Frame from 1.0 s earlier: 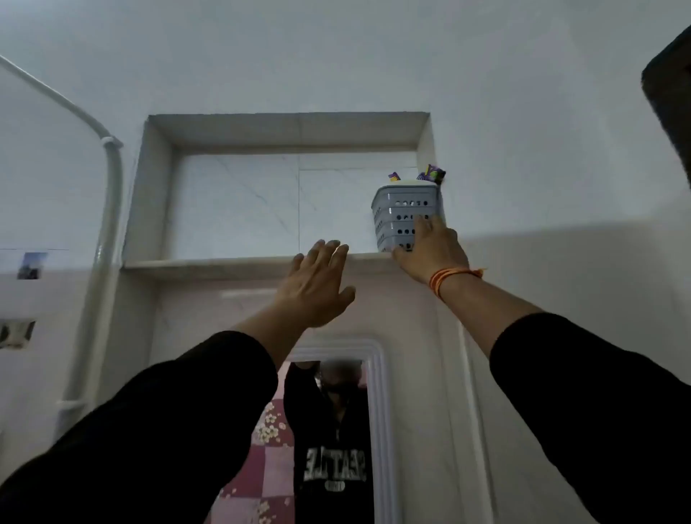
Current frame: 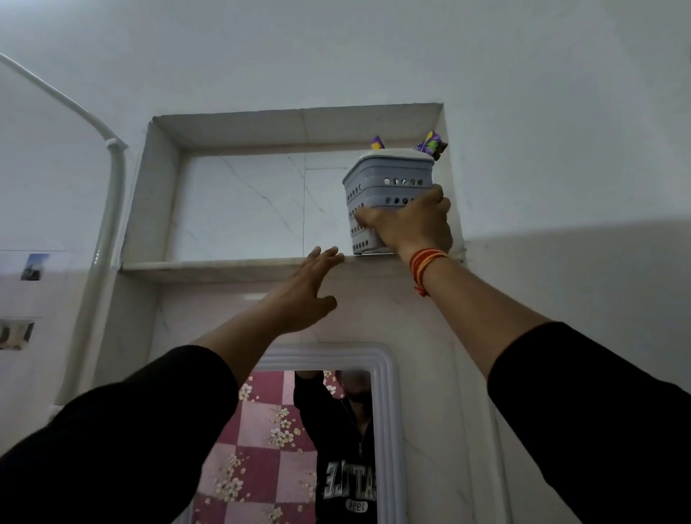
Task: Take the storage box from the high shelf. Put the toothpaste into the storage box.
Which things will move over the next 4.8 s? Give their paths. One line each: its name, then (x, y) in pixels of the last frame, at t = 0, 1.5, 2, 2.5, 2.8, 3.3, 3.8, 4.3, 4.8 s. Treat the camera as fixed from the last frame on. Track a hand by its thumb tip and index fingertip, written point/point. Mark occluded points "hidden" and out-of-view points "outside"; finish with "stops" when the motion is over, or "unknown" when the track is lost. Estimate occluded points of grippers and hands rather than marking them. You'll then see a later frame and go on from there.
grey four-compartment storage box: (389, 201) outside outside outside outside outside outside outside outside
left hand: (333, 299)/(341, 252) outside outside outside outside outside outside outside outside
right hand: (360, 208)/(422, 191) outside outside outside outside outside outside outside outside

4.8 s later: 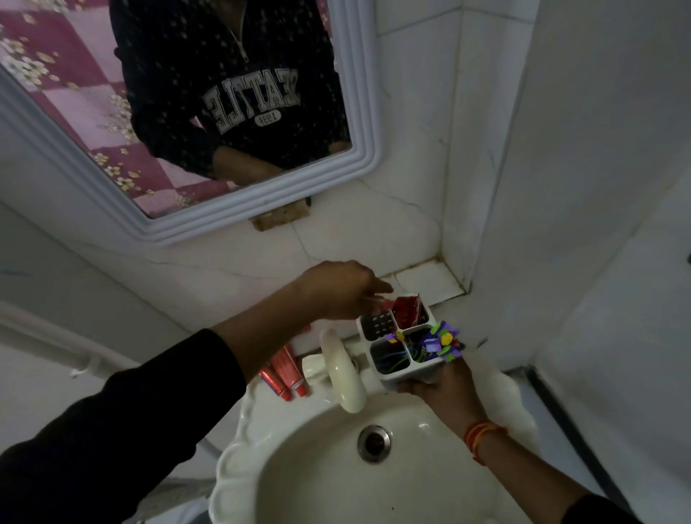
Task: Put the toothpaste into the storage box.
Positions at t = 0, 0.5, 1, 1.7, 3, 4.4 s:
small red toothpaste tube: (375, 301) (375, 326) (374, 325) hidden hidden hidden
small red toothpaste tube: (299, 322) (299, 322) (302, 329) (373, 319) (381, 323) hidden
large red toothpaste tube: (288, 370) (288, 370) (288, 370) (288, 370) (296, 323) (384, 340)
left hand: (377, 305)/(388, 285) (374, 316)/(373, 318) (300, 328)/(301, 325) (370, 314)/(368, 311) (291, 311)/(297, 297) (284, 366)/(258, 351)

